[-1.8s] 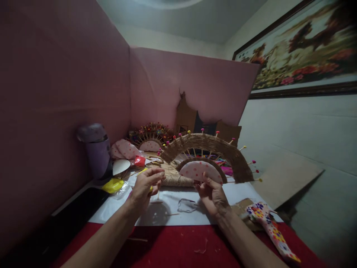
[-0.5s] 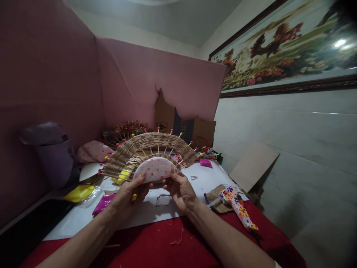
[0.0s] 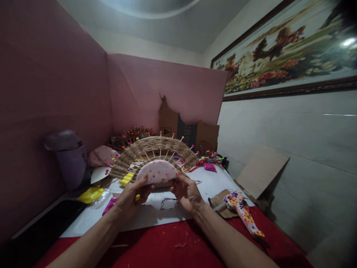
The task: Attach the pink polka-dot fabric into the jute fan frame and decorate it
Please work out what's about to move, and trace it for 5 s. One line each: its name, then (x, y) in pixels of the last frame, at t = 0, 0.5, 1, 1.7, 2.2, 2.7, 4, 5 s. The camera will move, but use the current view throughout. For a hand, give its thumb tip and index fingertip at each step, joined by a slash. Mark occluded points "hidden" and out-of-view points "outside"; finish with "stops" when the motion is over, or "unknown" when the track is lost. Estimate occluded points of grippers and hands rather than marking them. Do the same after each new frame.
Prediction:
jute fan frame with pink polka-dot center: (155, 160) (150, 157) (159, 161) (157, 162) (152, 160) (158, 161) (158, 159) (159, 167)
left hand: (150, 177)/(148, 181) (149, 176)/(146, 182) (156, 178)/(153, 182) (151, 177)/(153, 183) (148, 174)/(147, 180) (149, 175)/(145, 176) (145, 172)/(143, 177) (159, 193)/(161, 194)
right hand: (176, 173)/(176, 171) (172, 177)/(174, 178) (172, 174)/(172, 177) (170, 176)/(171, 178) (174, 171)/(172, 176) (174, 174)/(175, 174) (174, 172)/(174, 175) (174, 177)/(177, 180)

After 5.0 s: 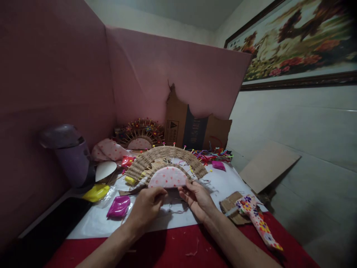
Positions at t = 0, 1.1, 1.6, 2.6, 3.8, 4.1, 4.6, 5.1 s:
jute fan frame with pink polka-dot center: (167, 167) (166, 184) (165, 184) (165, 183) (165, 183) (165, 187) stops
left hand: (168, 196)/(170, 198) (170, 211)/(180, 209) (167, 197)/(168, 194) (165, 192)/(168, 192) (168, 200)/(167, 189) (165, 198)/(165, 195) (161, 196)/(165, 200) (173, 209)/(174, 211)
right hand: (183, 179)/(187, 181) (195, 201)/(191, 202) (182, 209)/(173, 199) (181, 204)/(174, 191) (188, 213)/(178, 193) (190, 215)/(177, 198) (189, 221)/(181, 218) (178, 229)/(181, 233)

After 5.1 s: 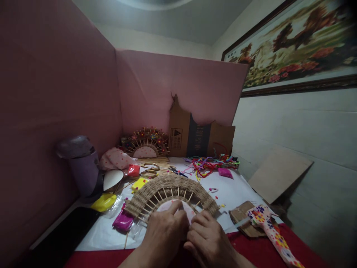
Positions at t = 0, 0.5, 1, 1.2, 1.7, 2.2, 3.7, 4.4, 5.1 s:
jute fan frame with pink polka-dot center: (172, 197) (165, 197) (165, 194) (165, 192) (167, 190) (169, 186) stops
small piece of yellow clay: hidden hidden hidden hidden hidden hidden (183, 200) (188, 195) (181, 193)
left hand: (181, 220)/(183, 222) (177, 220)/(183, 209) (175, 217)/(182, 205) (175, 213)/(181, 202) (176, 209)/(181, 198) (182, 193)/(183, 193) (182, 192)/(180, 206) (170, 182)/(172, 197) (186, 192)/(182, 204)
right hand: (188, 241)/(191, 247) (192, 205)/(184, 198) (181, 195)/(175, 187) (180, 192)/(175, 188) (180, 196)/(175, 191) (188, 208)/(184, 208) (186, 203)/(182, 198) (191, 198)/(188, 195) (189, 199)/(180, 189)

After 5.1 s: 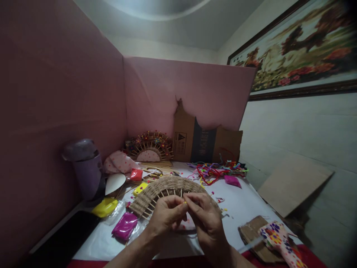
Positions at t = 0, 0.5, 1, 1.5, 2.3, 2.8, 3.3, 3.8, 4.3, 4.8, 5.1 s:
left hand: (189, 202)/(186, 214) (190, 202)/(184, 222) (185, 198)/(185, 215) (188, 199)/(192, 218) (190, 201)/(188, 214) (186, 197)/(189, 205) (190, 204)/(189, 207) (191, 204)/(191, 211) (190, 202)/(186, 208) (187, 201)/(187, 207) (187, 198)/(185, 211)
right hand: (193, 209)/(184, 197) (189, 217)/(185, 203) (194, 205)/(192, 207) (190, 206)/(188, 209) (196, 208)/(185, 202) (201, 208)/(189, 202) stops

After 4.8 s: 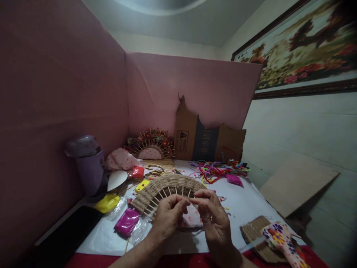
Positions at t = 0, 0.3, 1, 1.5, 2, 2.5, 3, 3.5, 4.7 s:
left hand: (189, 199)/(188, 205) (189, 196)/(186, 209) (192, 200)/(191, 210) (198, 212)/(188, 214) (197, 208)/(189, 209) (194, 204)/(194, 205) (194, 204)/(189, 214) (195, 206)/(190, 205) (191, 201)/(191, 201)
right hand: (200, 206)/(189, 201) (201, 207)/(190, 202) (201, 207)/(190, 202) (200, 206)/(190, 203) (201, 206)/(191, 203) (202, 207)/(192, 203) (201, 206)/(191, 202) (201, 206)/(191, 201) (195, 209)/(194, 212)

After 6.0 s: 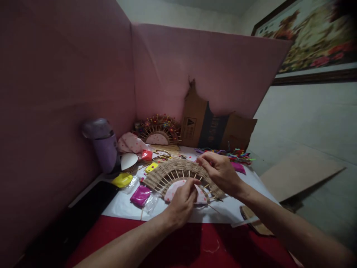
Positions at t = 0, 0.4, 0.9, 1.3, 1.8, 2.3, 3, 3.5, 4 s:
brown clay packet: (133, 169) (133, 169) (133, 169) (133, 169) (133, 169) (153, 165) (196, 155) (193, 177) (201, 187)
left hand: (196, 191)/(204, 189) (200, 213)/(212, 210) (204, 210)/(204, 203) (203, 211)/(203, 202) (201, 208)/(205, 198) (202, 204)/(203, 196) (189, 174)/(191, 177) (196, 180)/(200, 175) (194, 183)/(204, 173)
right hand: (199, 159)/(199, 166) (166, 155)/(169, 159) (165, 152)/(173, 159) (163, 152)/(170, 160) (143, 162)/(141, 161) (138, 152)/(136, 148) (202, 155)/(194, 160) (201, 181)/(199, 178) (203, 182)/(200, 190)

